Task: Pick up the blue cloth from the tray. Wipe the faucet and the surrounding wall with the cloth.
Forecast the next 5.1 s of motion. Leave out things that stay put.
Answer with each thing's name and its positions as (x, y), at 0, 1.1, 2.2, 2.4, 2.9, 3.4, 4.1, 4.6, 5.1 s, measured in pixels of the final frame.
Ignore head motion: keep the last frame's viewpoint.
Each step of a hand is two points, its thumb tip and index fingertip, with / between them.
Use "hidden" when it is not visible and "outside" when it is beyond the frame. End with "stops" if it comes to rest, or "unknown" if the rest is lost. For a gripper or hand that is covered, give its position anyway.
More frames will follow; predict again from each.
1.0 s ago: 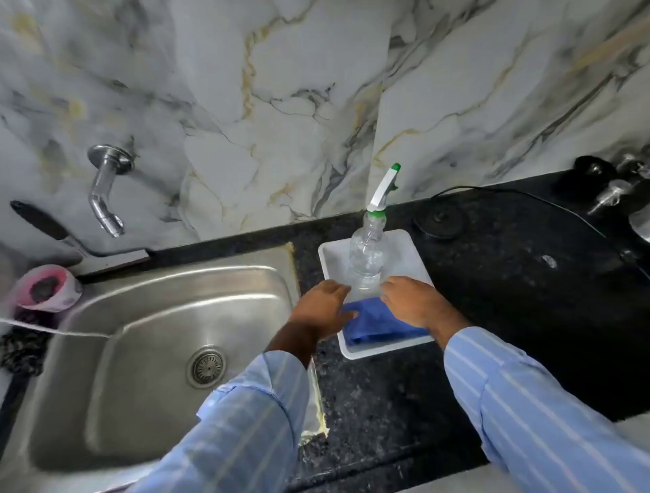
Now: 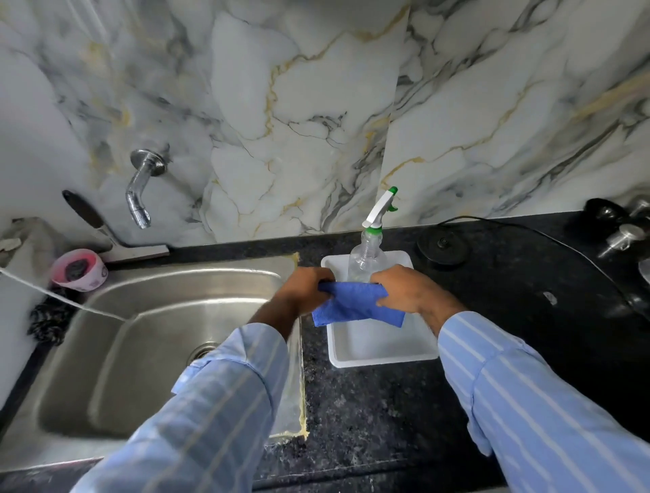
blue cloth: (356, 304) (111, 144) (118, 164) (118, 159) (142, 166) (125, 166) (121, 175) (127, 174) (128, 211)
left hand: (323, 295)/(329, 287) (75, 139)/(70, 130) (100, 81)/(81, 33) stops
right hand: (378, 300)/(380, 295) (156, 135)/(166, 139) (114, 179)/(120, 176) (135, 170)/(133, 166) (148, 171)/(137, 166) (147, 167)/(143, 171) (136, 173)/(146, 168) (123, 181)/(122, 185) (119, 211)/(132, 208)

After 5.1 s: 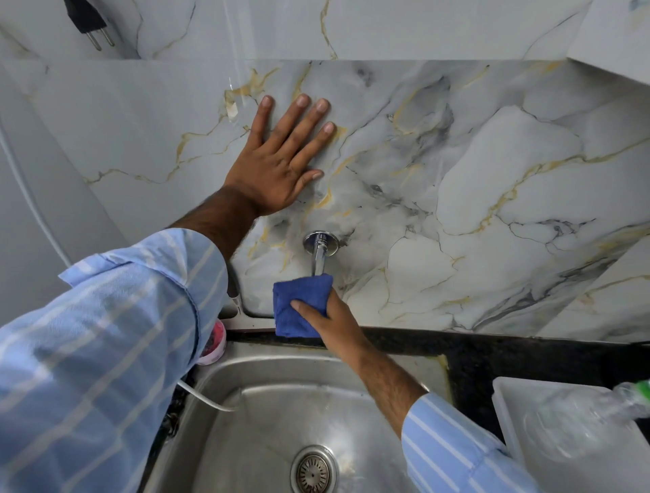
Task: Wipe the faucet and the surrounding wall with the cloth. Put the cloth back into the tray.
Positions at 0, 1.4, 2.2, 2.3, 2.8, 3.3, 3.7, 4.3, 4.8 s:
blue cloth: (302, 305) (320, 285) (328, 246) (304, 241) (305, 276) (301, 326) (354, 296) (378, 378) (515, 415)
left hand: (315, 163)/(320, 115) (316, 164)/(320, 115) (317, 164)/(322, 115) (317, 163)/(321, 115) (316, 163)/(321, 115) (316, 167)/(323, 116) (330, 270)/(324, 256) (374, 347)/(378, 339) (473, 391)/(469, 384)
right hand: (295, 306)/(301, 298) (323, 278)/(310, 275) (335, 261)/(329, 254) (319, 256)/(311, 247) (318, 291)/(298, 280) (318, 336)/(295, 321) (353, 295)/(350, 293) (396, 368)/(388, 322) (584, 425)/(558, 405)

